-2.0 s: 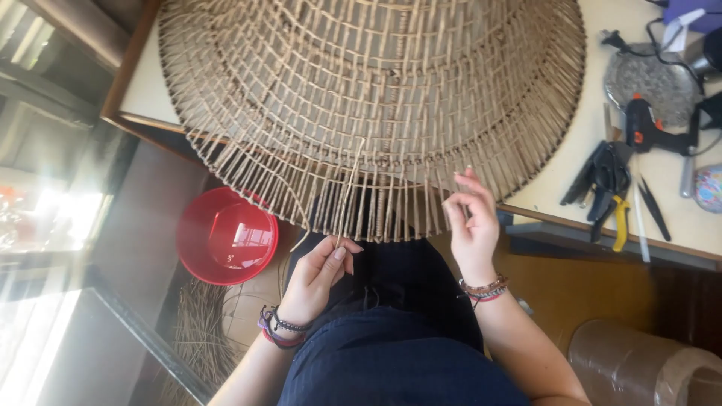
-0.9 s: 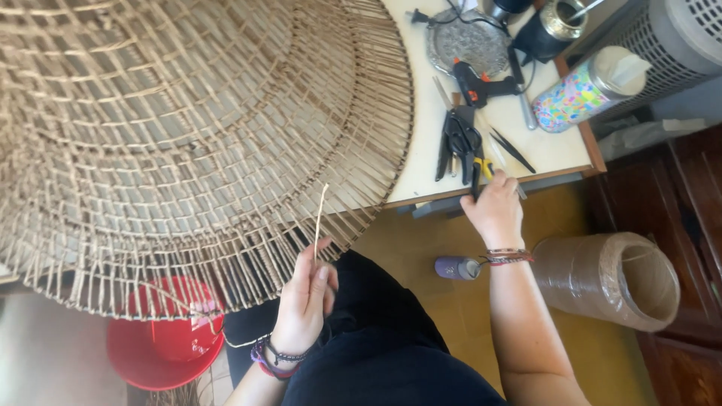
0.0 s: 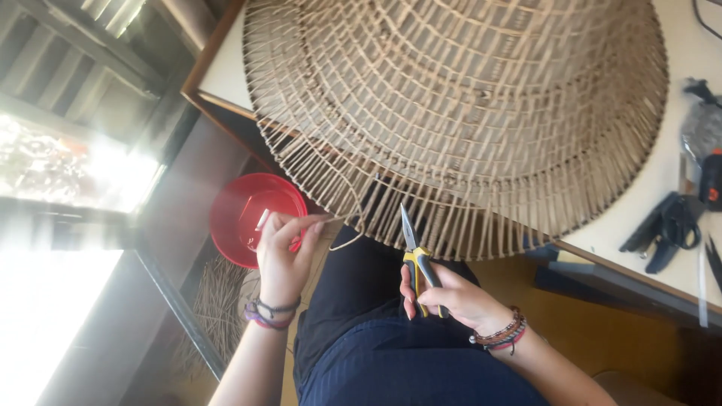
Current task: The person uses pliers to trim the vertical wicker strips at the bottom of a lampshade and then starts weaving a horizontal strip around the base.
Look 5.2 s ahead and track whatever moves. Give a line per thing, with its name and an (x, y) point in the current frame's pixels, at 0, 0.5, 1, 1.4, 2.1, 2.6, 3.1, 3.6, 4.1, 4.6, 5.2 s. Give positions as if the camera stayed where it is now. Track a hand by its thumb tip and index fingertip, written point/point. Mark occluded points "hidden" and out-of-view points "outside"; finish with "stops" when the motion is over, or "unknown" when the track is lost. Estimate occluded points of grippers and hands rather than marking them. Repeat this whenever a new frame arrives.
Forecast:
yellow and black needle-nose pliers: (416, 262) (359, 235) (415, 252) (388, 250) (428, 251) (415, 265) (402, 247) (466, 273) (427, 258) (469, 272) (452, 258)
long wicker weaving strand: (342, 219) (331, 186) (348, 203) (355, 203) (368, 210) (323, 216) (317, 216) (351, 211) (332, 214) (370, 215) (356, 212)
left hand: (318, 226)/(321, 221) (318, 185)/(318, 184) (313, 177)/(309, 175) (362, 199)/(354, 201) (367, 206)/(354, 178) (384, 215)/(374, 219) (384, 214)/(372, 215) (419, 249)/(428, 228) (400, 219)/(389, 218) (439, 245)/(442, 224) (426, 229)/(412, 230)
right hand: (420, 300)/(402, 284) (372, 272)/(349, 263) (436, 278)/(436, 270) (407, 293)/(381, 278) (442, 289)/(443, 263) (432, 298)/(406, 277) (418, 286)/(387, 270) (479, 298)/(477, 282) (431, 277)/(414, 281) (481, 297)/(481, 281) (462, 286)/(442, 277)

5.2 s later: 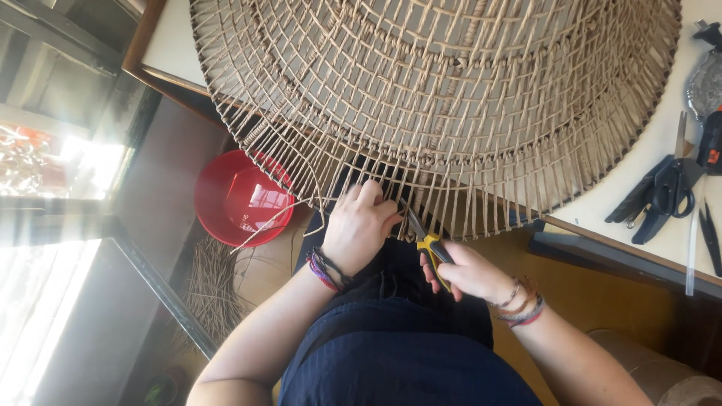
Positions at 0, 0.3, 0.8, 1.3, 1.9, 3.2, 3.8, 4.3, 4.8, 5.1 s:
yellow and black needle-nose pliers: (429, 245) (453, 244) (514, 235) (447, 259) (363, 258) (387, 256) (421, 253) (418, 263) (405, 254) (408, 252)
long wicker weaving strand: (327, 200) (405, 212) (449, 233) (387, 240) (322, 202) (349, 214) (366, 223) (359, 227) (377, 220) (382, 217)
left hand: (401, 215)/(387, 217) (410, 237)/(411, 187) (405, 230)/(412, 190) (326, 220)/(345, 191) (329, 217)/(323, 214) (349, 211)/(341, 224) (343, 228)/(336, 209) (375, 222)/(359, 235) (375, 227)/(362, 241) (381, 223)/(370, 229)
right hand: (441, 271)/(422, 261) (456, 271)/(469, 247) (517, 253)/(522, 231) (463, 273)/(462, 248) (387, 294)/(359, 284) (408, 290)/(380, 272) (438, 284)/(442, 260) (439, 296)/(419, 263) (428, 288)/(396, 270) (427, 281)/(403, 269)

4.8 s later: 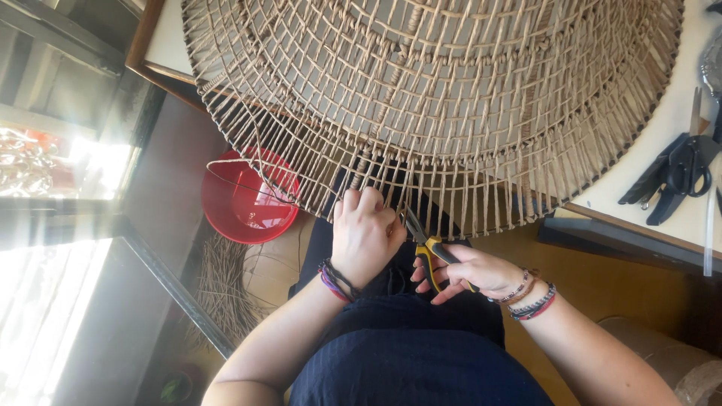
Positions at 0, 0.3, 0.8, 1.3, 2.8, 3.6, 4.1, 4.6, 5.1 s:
yellow and black needle-nose pliers: (428, 248) (428, 247) (613, 256) outside (719, 270) stops
long wicker weaving strand: (397, 214) (402, 211) (474, 205) (474, 207) (452, 210) (482, 210) (465, 212) (393, 205) (399, 207)
left hand: (395, 222)/(382, 235) (401, 217)/(390, 223) (404, 228)/(391, 172) (399, 218)/(386, 171) (403, 227)/(376, 168) (387, 235)/(381, 201) (339, 241)/(337, 240) (381, 247)/(372, 243) (388, 231)/(375, 236)
right hand: (450, 282)/(416, 264) (447, 274)/(422, 263) (605, 271)/(616, 260) (666, 248)/(690, 256) (518, 225)/(521, 224) (589, 232)/(572, 249) (568, 224)/(556, 243) (417, 214)/(421, 214) (414, 214)/(423, 212)

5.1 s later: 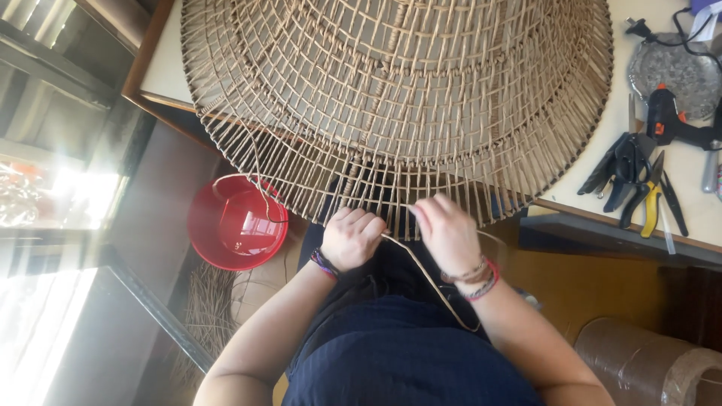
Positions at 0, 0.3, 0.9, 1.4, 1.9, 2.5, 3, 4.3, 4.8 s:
long wicker weaving strand: (395, 204) (442, 208) (438, 209) (448, 206) (439, 193) (398, 204) (423, 212) (387, 202) (408, 208)
left hand: (387, 226)/(374, 233) (382, 225)/(372, 233) (384, 231)/(374, 233) (384, 232)/(375, 235) (367, 227)/(357, 229) (366, 223)/(356, 225) stops
right hand: (409, 210)/(416, 208) (546, 228)/(539, 229) (500, 228)/(503, 220) (511, 223)/(514, 219) (508, 250)/(514, 249) (431, 224)/(439, 212) (470, 229)/(481, 219) (402, 216)/(406, 199) (446, 231)/(451, 210)

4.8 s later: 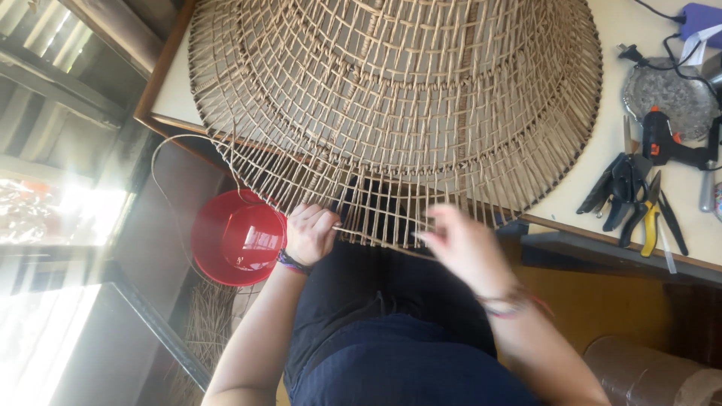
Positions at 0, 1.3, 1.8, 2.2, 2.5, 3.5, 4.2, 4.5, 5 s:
long wicker weaving strand: (384, 212) (350, 204) (353, 205) (411, 209) (368, 206) (348, 204) (381, 210) (376, 211) (386, 221)
right hand: (421, 236)/(426, 216) (365, 210)/(375, 212) (366, 222)/(374, 217) (473, 238)/(481, 230) (387, 216)/(392, 216) (366, 215)/(372, 214) (424, 228)/(434, 228) (412, 236)/(418, 225) (446, 236)/(454, 232)

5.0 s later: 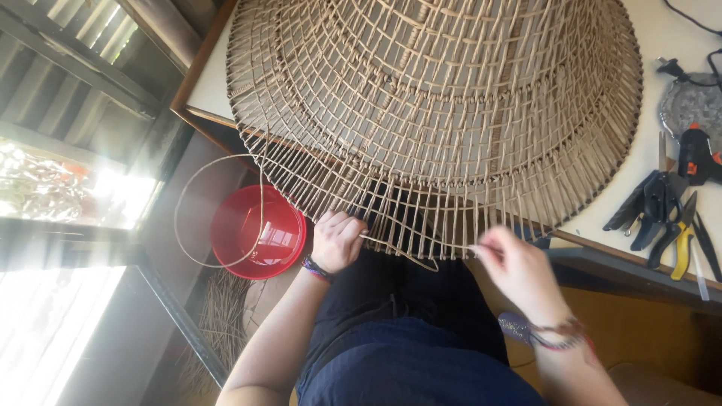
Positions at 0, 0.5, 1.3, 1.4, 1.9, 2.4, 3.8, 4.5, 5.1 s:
long wicker weaving strand: (415, 232) (393, 219) (380, 215) (395, 219) (383, 215) (380, 213) (392, 215) (364, 205) (361, 204)
left hand: (365, 232)/(362, 233) (366, 230)/(362, 231) (365, 233)/(363, 232) (365, 234)/(362, 233) (367, 233)/(363, 232) (367, 233)/(363, 231) (363, 231)/(361, 230) (251, 148)/(268, 138) (258, 158)/(265, 138)
right hand: (476, 250)/(484, 247) (421, 239)/(422, 226) (396, 225)/(406, 231) (437, 236)/(447, 247) (398, 227)/(410, 229) (397, 226)/(409, 221) (435, 226)/(440, 232) (431, 229)/(453, 253) (431, 227)/(452, 251)

